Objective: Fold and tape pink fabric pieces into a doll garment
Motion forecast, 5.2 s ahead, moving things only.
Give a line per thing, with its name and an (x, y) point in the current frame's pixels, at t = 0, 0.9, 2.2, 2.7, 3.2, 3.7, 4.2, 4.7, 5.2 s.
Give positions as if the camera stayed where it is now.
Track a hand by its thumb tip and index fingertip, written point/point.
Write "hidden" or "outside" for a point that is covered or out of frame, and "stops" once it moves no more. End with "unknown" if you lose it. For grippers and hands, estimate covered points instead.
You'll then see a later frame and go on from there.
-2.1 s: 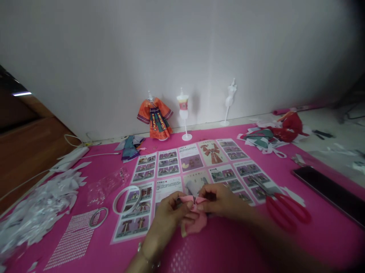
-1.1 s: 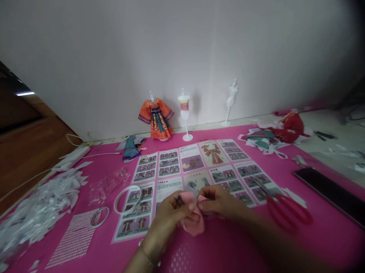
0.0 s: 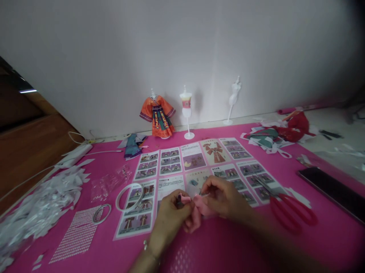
pink fabric piece: (196, 212) (195, 211) (196, 209) (195, 209) (198, 210) (198, 209) (198, 209) (201, 210) (202, 207)
left hand: (200, 200)/(190, 205) (197, 199)/(190, 203) (197, 197)/(192, 199) (196, 197)/(191, 200) (199, 201)/(195, 203) (199, 197)/(194, 202) (199, 200)/(195, 201) (203, 205)/(197, 207) (204, 204)/(198, 204)

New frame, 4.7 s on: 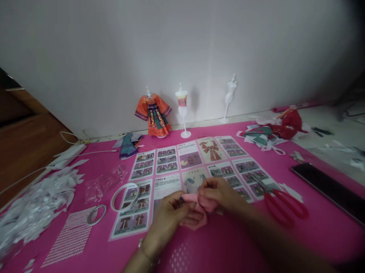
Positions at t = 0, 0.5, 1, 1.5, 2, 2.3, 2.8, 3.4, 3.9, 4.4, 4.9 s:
pink fabric piece: (197, 208) (198, 205) (197, 205) (197, 205) (195, 208) (196, 207) (198, 203) (191, 221) (188, 228) (187, 232) (188, 234)
left hand: (199, 204)/(193, 205) (199, 202)/(194, 202) (196, 195)/(190, 199) (196, 196)/(190, 200) (194, 198)/(193, 198) (189, 198)/(186, 196) (197, 209)/(192, 215) (190, 199)/(189, 207) (193, 207)/(189, 217) (189, 211)/(189, 212) (191, 216)/(193, 215)
right hand: (199, 193)/(201, 196) (201, 192)/(202, 195) (199, 192)/(201, 195) (199, 189)/(199, 194) (196, 194)/(198, 199) (199, 189)/(204, 195) (201, 189)/(203, 192) (195, 212)/(195, 217) (191, 226)/(189, 228) stops

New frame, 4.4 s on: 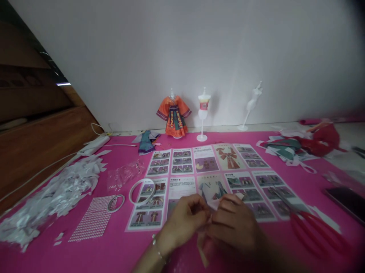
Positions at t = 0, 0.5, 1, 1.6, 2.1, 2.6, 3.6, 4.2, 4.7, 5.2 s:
pink fabric piece: (206, 237) (208, 238) (207, 239) (210, 226) (213, 231) (214, 229) (212, 225) (224, 225) (233, 223) (245, 225)
left hand: (209, 215)/(208, 216) (211, 220)/(213, 220) (209, 216)/(211, 218) (208, 203)/(207, 208) (210, 207)/(211, 211) (207, 205)/(207, 209) (211, 213)/(207, 212) (218, 226)/(211, 217) (227, 231)/(216, 225) (240, 248)/(228, 240)
right hand: (209, 233)/(208, 235) (210, 232)/(208, 235) (209, 231)/(209, 235) (217, 212)/(216, 215) (215, 208)/(215, 213) (215, 210)/(213, 206) (216, 201)/(222, 209) (227, 194)/(224, 187) (244, 230)/(246, 224) (260, 223)/(252, 218)

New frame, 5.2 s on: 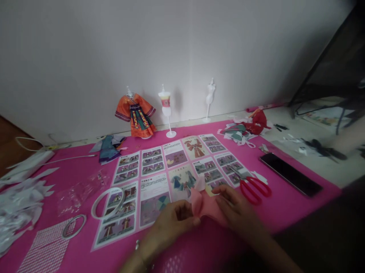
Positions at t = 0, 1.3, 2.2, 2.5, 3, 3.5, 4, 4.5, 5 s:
pink fabric piece: (206, 203) (195, 202) stops
left hand: (202, 222)/(195, 220) (193, 212)/(188, 214) (193, 212)/(189, 215) (193, 213)/(189, 215) (195, 213)/(190, 215) (194, 213)/(191, 216) stops
right hand: (217, 197)/(213, 195) (201, 207)/(199, 214) (201, 211)/(199, 217) (203, 209)/(200, 215) (202, 216)/(200, 214) (205, 215)/(202, 213) (200, 215)/(201, 219) (198, 218)/(199, 220) (200, 215)/(200, 220)

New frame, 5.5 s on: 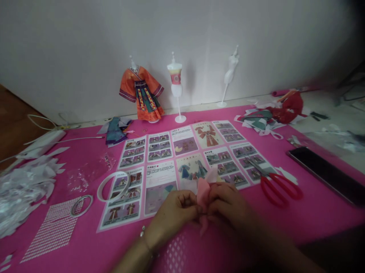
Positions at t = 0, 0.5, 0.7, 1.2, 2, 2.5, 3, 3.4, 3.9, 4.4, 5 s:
pink fabric piece: (204, 199) (205, 198) (205, 198) (206, 199) (205, 197) (206, 194) (208, 204) (216, 216) (210, 212) (202, 212) (204, 205)
left hand: (204, 211)/(201, 214) (199, 217)/(202, 217) (201, 215)/(204, 218) (203, 212)/(204, 216) (197, 219)/(201, 219) (197, 216)/(205, 212) (201, 211)/(203, 206) (198, 194)/(196, 192) (197, 201)/(191, 205) (201, 200)/(195, 202) (197, 192)/(190, 193)
right hand: (211, 212)/(211, 217) (211, 210)/(213, 219) (212, 209)/(213, 218) (215, 214)/(214, 221) (211, 215)/(210, 221) (213, 214)/(214, 222) (213, 205)/(197, 186) (207, 194)/(208, 198) (208, 191)/(205, 193) (204, 191)/(210, 196) (201, 191)/(204, 193)

